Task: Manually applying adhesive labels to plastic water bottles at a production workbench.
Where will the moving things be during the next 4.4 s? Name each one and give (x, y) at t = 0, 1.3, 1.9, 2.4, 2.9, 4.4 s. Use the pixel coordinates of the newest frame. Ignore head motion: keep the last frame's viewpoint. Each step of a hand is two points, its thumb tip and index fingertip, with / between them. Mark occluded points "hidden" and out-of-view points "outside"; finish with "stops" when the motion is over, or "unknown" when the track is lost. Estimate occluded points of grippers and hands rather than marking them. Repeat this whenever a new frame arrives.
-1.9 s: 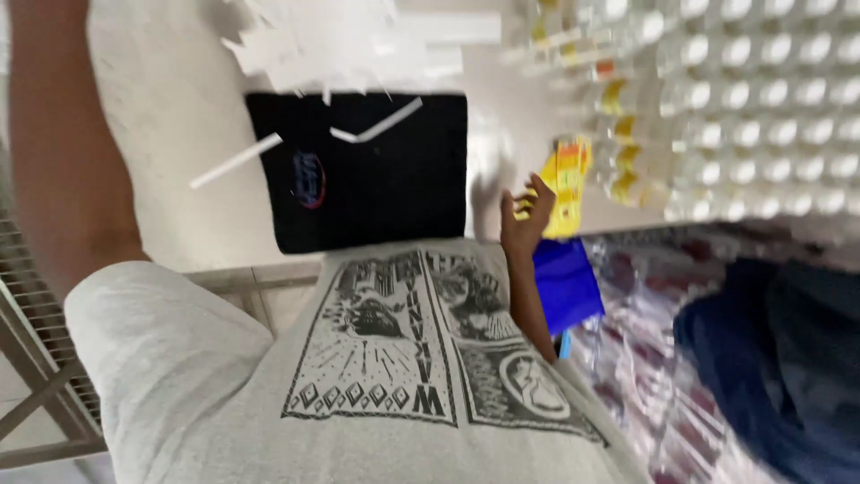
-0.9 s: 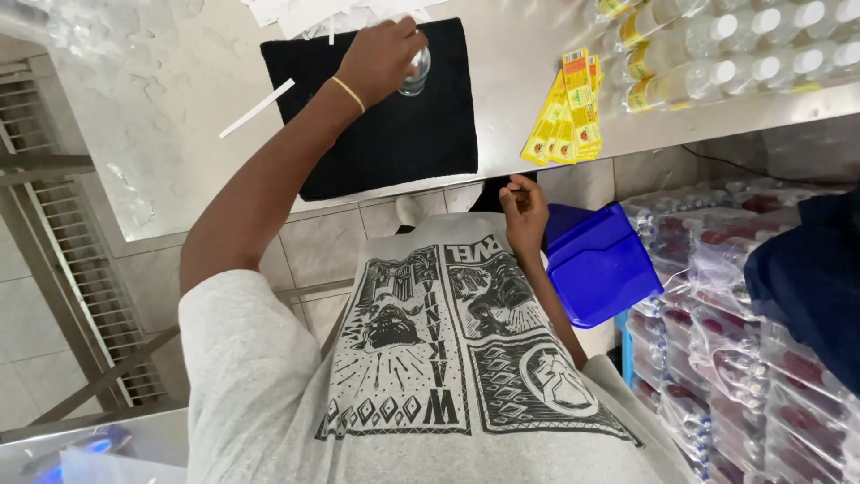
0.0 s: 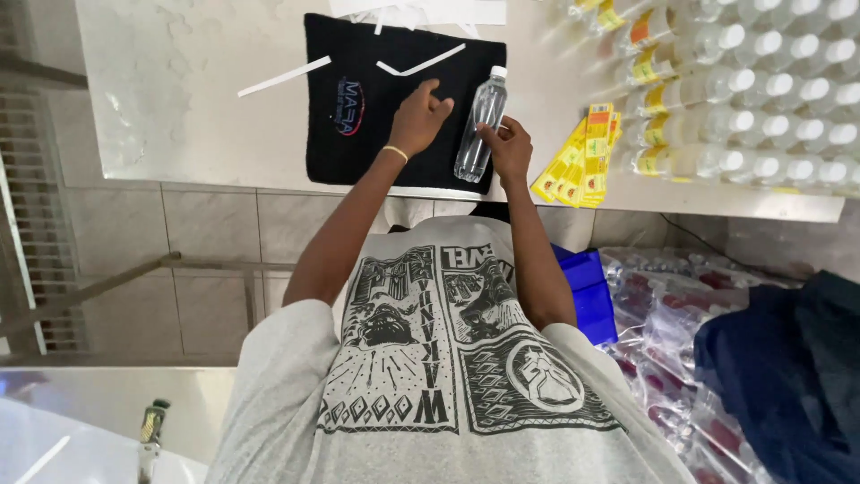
clear plastic water bottle with white cap: (481, 126) (468, 117) stops
yellow adhesive bottle label: (597, 145) (589, 146) (611, 131) (448, 114) (397, 129) (466, 163)
left hand: (453, 99)/(438, 80) (462, 141)/(429, 120) (457, 167)/(446, 149) (454, 168)/(456, 165) (443, 181)/(446, 178) (451, 174)/(452, 179)
right hand: (478, 123)/(490, 118) (581, 175)/(597, 171) (596, 164)/(596, 173) (468, 168)/(504, 134) (451, 187)/(466, 164) (452, 180)/(485, 131)

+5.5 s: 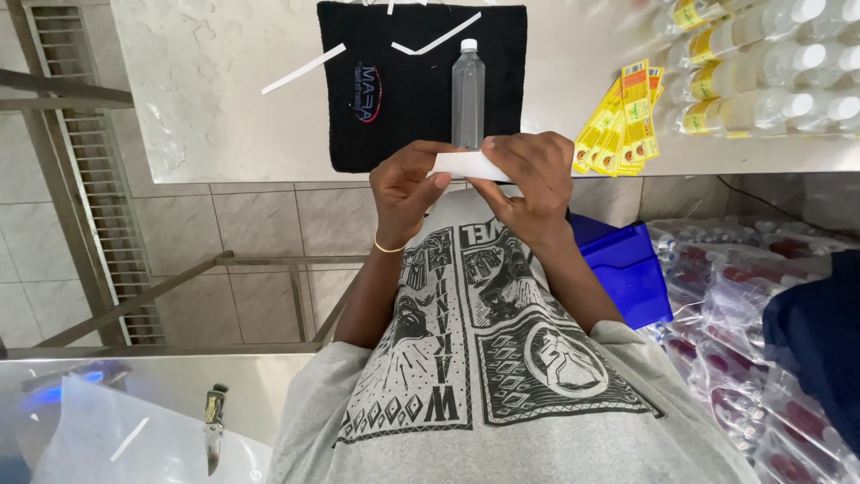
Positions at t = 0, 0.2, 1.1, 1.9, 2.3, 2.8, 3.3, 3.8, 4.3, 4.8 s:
yellow adhesive bottle label: (470, 165) (467, 165) (491, 164) (508, 173) (531, 154) (515, 172) (509, 190) (512, 201) (515, 199) (527, 176)
left hand: (447, 177)/(441, 173) (434, 173)/(424, 168) (401, 172)/(391, 163) (509, 158)/(508, 115) (519, 160)/(518, 141) (510, 181)/(510, 168) (494, 196)/(486, 189) (504, 206)/(489, 198) (512, 196)/(500, 191) (517, 175)/(517, 181)
right hand: (466, 170)/(482, 145) (466, 174)/(493, 139) (534, 195)/(652, 135) (516, 179)/(576, 130) (510, 163)/(540, 135) (499, 175)/(517, 156) (494, 193)/(518, 179) (498, 203)/(523, 196) (505, 203)/(527, 196) (519, 176)/(529, 170)

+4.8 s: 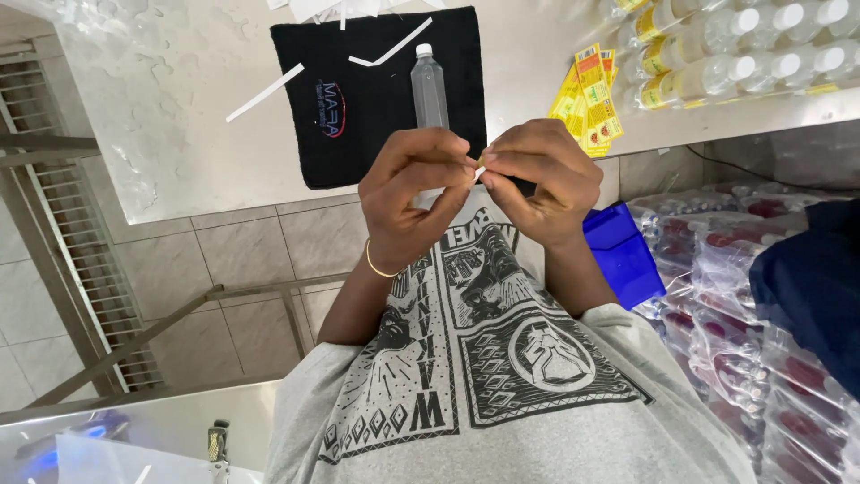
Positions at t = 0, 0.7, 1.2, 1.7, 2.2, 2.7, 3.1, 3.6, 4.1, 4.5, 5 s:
yellow adhesive bottle label: (481, 168) (441, 146) (451, 159) (454, 158) (434, 165) (451, 145) (505, 98) (626, 79) (515, 116) (463, 128) (444, 105)
white label backing paper: hidden hidden hidden hidden hidden hidden (417, 71) outside hidden hidden hidden
left hand: (471, 167)/(471, 174) (440, 155)/(441, 156) (433, 147)/(440, 153) (431, 143)/(439, 150) (420, 144)/(437, 142) (455, 166)/(446, 152) (373, 70)/(373, 71) outside (510, 100)/(514, 90) (456, 111)/(457, 109) (451, 124)/(450, 123)
right hand: (476, 169)/(484, 162) (450, 161)/(449, 149) (445, 162)/(442, 146) (453, 155)/(447, 145) (460, 157)/(453, 144) (465, 154)/(460, 155) (555, 122)/(547, 123) (653, 105)/(640, 102) (513, 102)/(516, 100) (479, 114)/(479, 105) (460, 129)/(460, 121)

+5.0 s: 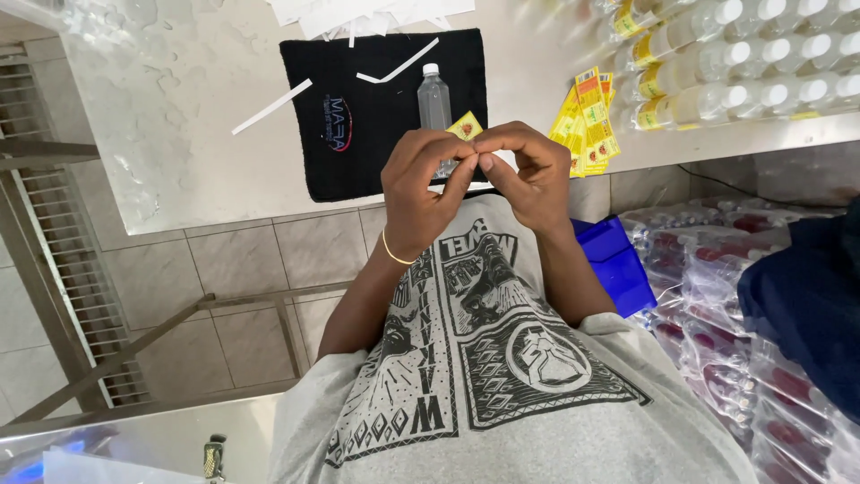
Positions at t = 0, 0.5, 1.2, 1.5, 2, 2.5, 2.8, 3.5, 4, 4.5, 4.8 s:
yellow adhesive bottle label: (466, 132) (433, 131) (333, 86) (414, 121) (449, 143) (446, 119) (448, 136) (432, 151) stops
thin white backing strip: hidden (513, 85) (393, 55) hidden hidden hidden hidden hidden hidden hidden hidden
left hand: (474, 151)/(474, 150) (370, 128)/(366, 131) (334, 174)/(290, 166) (399, 186)/(369, 159) (453, 195)/(417, 121) (434, 139)/(431, 130) (435, 150)/(429, 142) (417, 161)/(412, 158) stops
right hand: (481, 155)/(480, 147) (540, 66)/(537, 74) outside/(395, 25) (467, 101)/(455, 91) (461, 143)/(462, 81) (519, 156)/(499, 117) (486, 141)/(485, 131) (463, 150)/(463, 150) stops

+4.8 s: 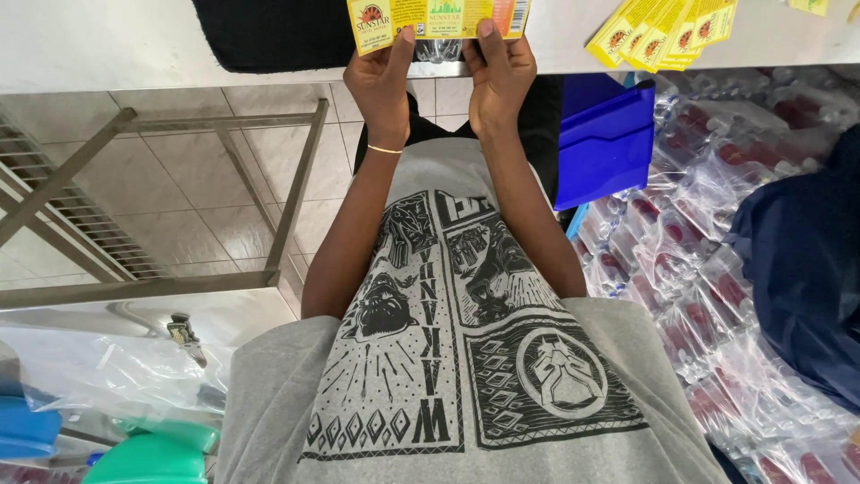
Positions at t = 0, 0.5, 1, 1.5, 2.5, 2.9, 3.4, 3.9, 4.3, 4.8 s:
clear plastic water bottle with white cap: (439, 27) (439, 27) (439, 27) (439, 27) (439, 27) outside (476, 44) (540, 186) (456, 266) (468, 341)
yellow adhesive bottle label: (438, 17) (438, 17) (439, 18) (440, 19) outside outside outside (443, 59) (410, 55) (441, 221)
left hand: (411, 34)/(400, 20) (412, 35)/(399, 21) (412, 35)/(400, 22) (411, 35)/(400, 22) (429, 13)/outside (425, 12)/(421, 4) (461, 80)/(411, 23) (408, 92)/outside (312, 156)/(422, 127) (402, 375)/(416, 284)
right hand: (487, 27)/(486, 19) (488, 26)/(488, 19) (488, 27)/(488, 22) (487, 27)/(487, 21) outside outside outside (478, 153)/(580, 51) (432, 221)/(514, 216) (489, 303)/(579, 240)

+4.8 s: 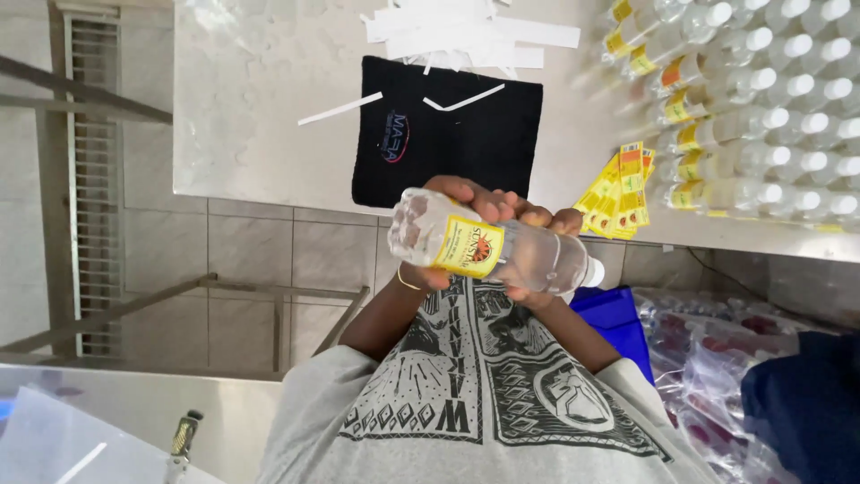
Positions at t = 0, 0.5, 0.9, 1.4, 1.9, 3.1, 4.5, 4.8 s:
clear plastic water bottle with white cap: (492, 245) (547, 259) (586, 241) (597, 238) (686, 77) (704, 94) stops
yellow adhesive bottle label: (470, 247) (475, 255) (517, 221) (532, 221) (661, 82) (688, 99) stops
yellow adhesive bottle label: (632, 184) (632, 184) (632, 184) (632, 184) (632, 184) (635, 166) (468, 152) (452, 160)
left hand: (442, 293)/(466, 193) (276, 293)/(252, 226) (503, 182)/(533, 160) (478, 200)/(513, 178) (383, 182)/(392, 169) (435, 134)/(444, 128) (484, 190)/(479, 188) (477, 196)/(471, 192)
right hand: (504, 295)/(558, 231) (542, 316)/(594, 245) (585, 302)/(635, 266) (577, 282)/(629, 241) (645, 93)/(705, 81) (618, 195)/(638, 191) (508, 176)/(511, 168) (481, 201)/(505, 164)

